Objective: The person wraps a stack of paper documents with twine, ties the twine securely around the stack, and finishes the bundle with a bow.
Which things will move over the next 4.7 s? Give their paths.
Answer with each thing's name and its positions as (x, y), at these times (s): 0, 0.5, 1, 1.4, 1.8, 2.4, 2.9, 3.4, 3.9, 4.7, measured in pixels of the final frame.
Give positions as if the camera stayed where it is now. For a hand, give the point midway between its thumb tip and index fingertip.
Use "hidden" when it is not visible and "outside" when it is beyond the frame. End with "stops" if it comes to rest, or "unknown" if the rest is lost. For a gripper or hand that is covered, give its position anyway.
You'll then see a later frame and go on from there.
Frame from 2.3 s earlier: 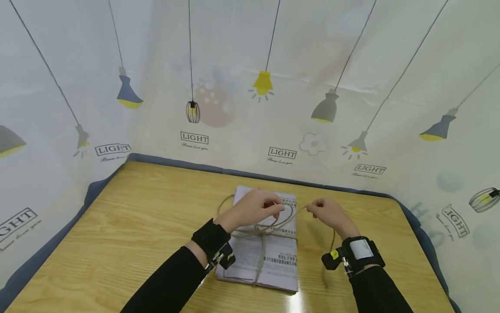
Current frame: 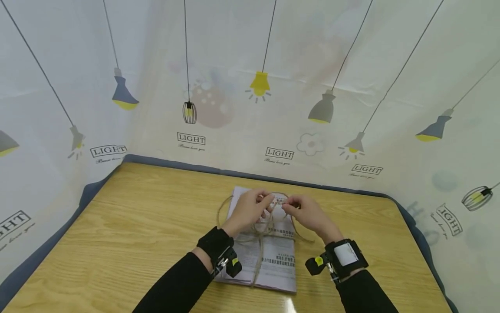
left hand: (273, 197) (250, 186) (246, 208) (242, 213) (239, 228) (259, 222) (257, 236) (261, 200) (251, 199) (233, 194)
right hand: (283, 204) (281, 203) (280, 199) (278, 196) (278, 195) (277, 192) (271, 193) (263, 200) (264, 236) (281, 247)

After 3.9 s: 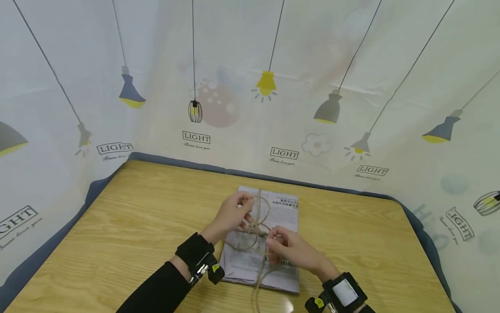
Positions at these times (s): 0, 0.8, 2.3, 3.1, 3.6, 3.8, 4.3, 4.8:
left hand: (256, 198) (238, 193) (245, 205) (257, 222) (257, 226) (256, 226) (254, 223) (251, 221)
right hand: (268, 236) (285, 248) (269, 238) (265, 227) (264, 225) (261, 227) (265, 235) (273, 231)

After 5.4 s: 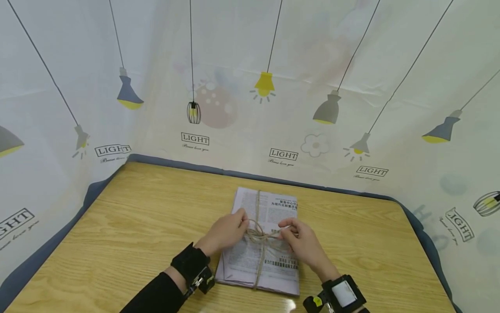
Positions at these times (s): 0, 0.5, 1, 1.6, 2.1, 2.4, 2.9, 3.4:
left hand: (248, 220) (240, 219) (234, 218) (233, 214) (230, 219) stops
right hand: (280, 224) (284, 224) (294, 223) (296, 221) (300, 226) (294, 229) (300, 232) unknown

